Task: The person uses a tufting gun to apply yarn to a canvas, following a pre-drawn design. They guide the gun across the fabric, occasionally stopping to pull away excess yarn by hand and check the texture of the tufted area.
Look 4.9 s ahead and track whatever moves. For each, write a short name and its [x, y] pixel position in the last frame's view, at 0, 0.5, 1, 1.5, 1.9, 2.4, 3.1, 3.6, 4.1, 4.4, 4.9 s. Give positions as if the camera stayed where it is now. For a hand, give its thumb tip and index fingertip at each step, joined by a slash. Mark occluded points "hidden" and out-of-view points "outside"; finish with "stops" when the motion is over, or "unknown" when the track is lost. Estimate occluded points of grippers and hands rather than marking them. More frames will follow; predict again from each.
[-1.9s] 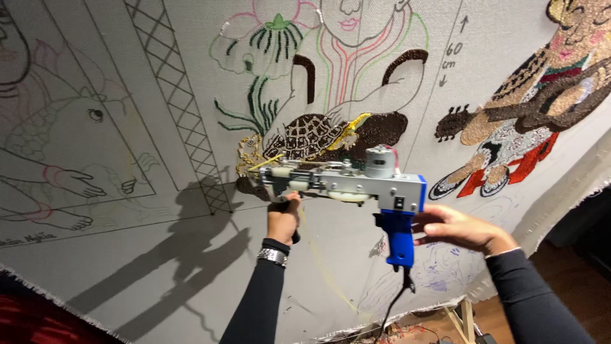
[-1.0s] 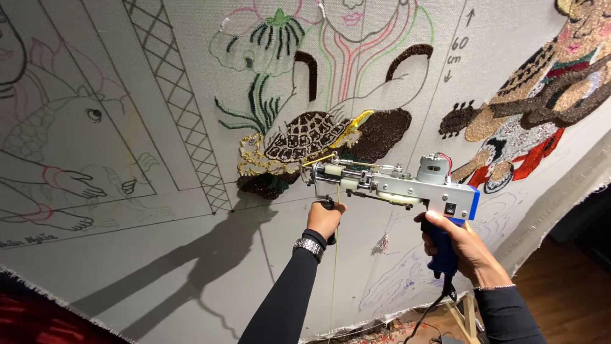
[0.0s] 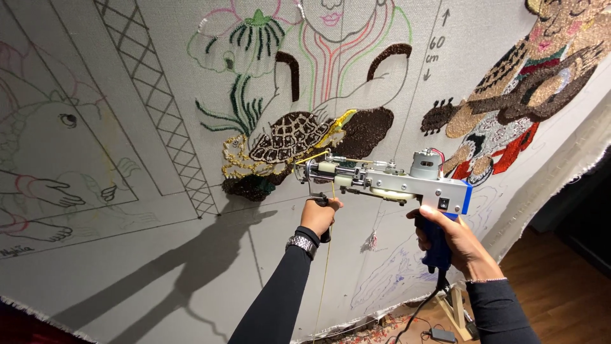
silver and blue tufting gun: [396, 186] [412, 193] [409, 186] [406, 186] [401, 183] [368, 184] [373, 182] [374, 181] [383, 185] [403, 191] [417, 193]
left hand: [338, 201]/[341, 206] [355, 194]/[354, 197] [356, 184]/[350, 192] [355, 183]/[347, 194] [351, 181]/[346, 189] [328, 175]/[316, 189] [311, 168]/[303, 169] [312, 167]/[304, 168] [320, 175]/[312, 179] [352, 186]/[349, 169] [363, 183]/[362, 191]
right hand: [424, 209]/[412, 218] [430, 221]/[419, 230] [419, 212]/[414, 222] [415, 210]/[412, 220] [406, 209]/[404, 219] [356, 211]/[369, 200] [368, 204]/[358, 217] [371, 203]/[358, 217] [378, 207]/[364, 216] [411, 220]/[393, 226] [433, 225]/[408, 228]

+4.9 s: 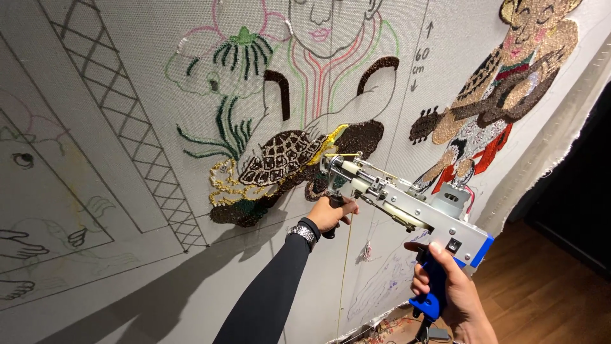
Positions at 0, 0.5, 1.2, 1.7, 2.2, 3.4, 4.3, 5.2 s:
silver and blue tufting gun: [412, 210] [404, 210] [399, 204] [379, 201] [376, 203] [411, 206] [405, 207] [381, 201]
left hand: [356, 203]/[356, 211] [353, 207]/[352, 211] [353, 208]/[351, 213] [331, 191]/[329, 195] [321, 190]/[316, 197] [355, 199]/[355, 201] [352, 205]/[351, 206] [328, 190]/[321, 206]
right hand: [435, 245]/[409, 248] [425, 243]/[406, 250] [419, 237]/[402, 246] [383, 231]/[382, 242] [379, 232]/[374, 243] [434, 242]/[409, 245] [427, 241]/[402, 247] [388, 233]/[381, 242]

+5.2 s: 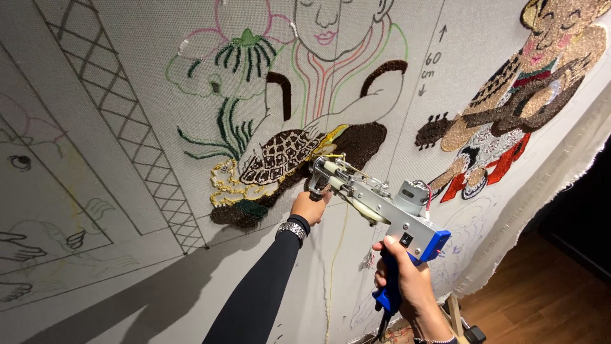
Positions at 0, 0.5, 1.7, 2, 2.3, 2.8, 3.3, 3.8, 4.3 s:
silver and blue tufting gun: [384, 207] [387, 206] [401, 206] [423, 213] [421, 212] [407, 210] [405, 208] [391, 207] [391, 202]
left hand: [331, 194]/[323, 210] [330, 193]/[326, 206] [348, 197]/[342, 186] [365, 202]/[365, 203] [365, 204]/[363, 204] [356, 206]/[354, 209] [356, 205]/[355, 209] [347, 198]/[344, 203] [345, 202]/[343, 206]
right hand: [389, 240]/[381, 250] [391, 238]/[382, 249] [420, 243]/[398, 247] [445, 253]/[416, 254] [446, 252]/[415, 254] [431, 248]/[403, 253] [426, 244]/[402, 251] [399, 244]/[392, 244] [399, 233]/[389, 235]

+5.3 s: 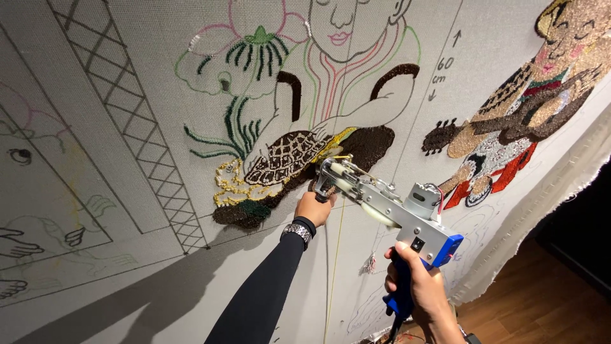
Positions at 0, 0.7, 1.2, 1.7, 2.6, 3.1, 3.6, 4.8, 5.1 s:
silver and blue tufting gun: [392, 212] [393, 210] [395, 209] [399, 208] [436, 217] [446, 215] [448, 218] [430, 219] [427, 218]
left hand: [334, 198]/[328, 210] [330, 197]/[330, 202] [333, 194]/[329, 203] [339, 194]/[333, 204] [379, 215]/[375, 215] [378, 204]/[374, 205] [325, 169]/[328, 172] [372, 216]/[367, 222] [371, 219]/[362, 227]
right hand: [399, 245]/[391, 258] [402, 243]/[386, 254] [404, 243]/[391, 256] [411, 245]/[398, 255] [466, 254]/[435, 260] [478, 259]/[441, 257] [477, 260]/[443, 260] [460, 256]/[429, 261] [457, 255]/[425, 260]

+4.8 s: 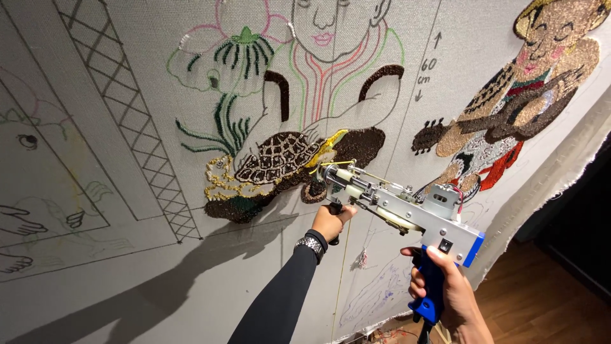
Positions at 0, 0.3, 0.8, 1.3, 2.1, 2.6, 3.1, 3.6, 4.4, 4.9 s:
silver and blue tufting gun: [409, 213] [406, 213] [408, 214] [405, 212] [376, 204] [379, 204] [376, 207] [381, 205] [384, 203] [385, 203]
left hand: [356, 210]/[351, 216] [354, 213]/[346, 221] [353, 218]/[348, 221] [354, 217]/[345, 221] [333, 201]/[326, 204] [315, 192]/[309, 202] [316, 193]/[308, 202] [317, 190]/[311, 199] [320, 188]/[314, 196] [322, 187]/[317, 197]
right hand: [432, 248]/[404, 253] [428, 246]/[401, 252] [430, 249]/[402, 254] [427, 248]/[400, 253] [382, 243]/[387, 252] [383, 239]/[376, 244] [384, 239]/[378, 247] [388, 237]/[376, 251] [393, 236]/[380, 248] [393, 237]/[377, 246]

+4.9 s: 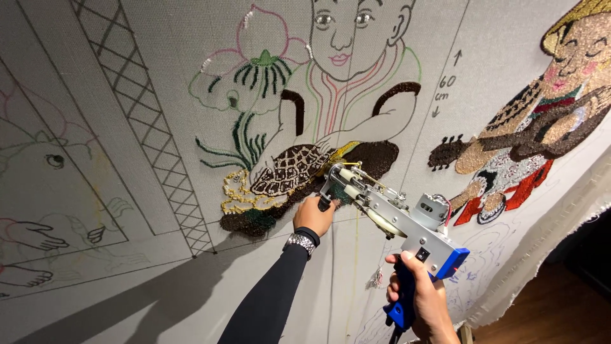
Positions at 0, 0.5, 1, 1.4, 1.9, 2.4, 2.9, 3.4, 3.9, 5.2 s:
silver and blue tufting gun: [398, 220] [408, 223] [439, 230] [435, 229] [425, 227] [423, 225] [409, 225] [426, 230] [426, 228] [403, 220]
left hand: [335, 202]/[330, 212] [344, 211]/[347, 207] [379, 219]/[375, 219] [375, 221]/[374, 221] [370, 227]/[368, 229] [368, 227]/[365, 230] [361, 218]/[357, 228] [366, 220]/[365, 224] [368, 218]/[367, 223] [354, 209]/[348, 220]
right hand: [406, 255]/[389, 263] [424, 262]/[403, 264] [466, 274]/[430, 273] [464, 272]/[426, 272] [449, 267]/[417, 269] [446, 262]/[415, 266] [422, 260]/[405, 264] [450, 267]/[427, 273] [451, 265]/[427, 270] [412, 253]/[415, 266]

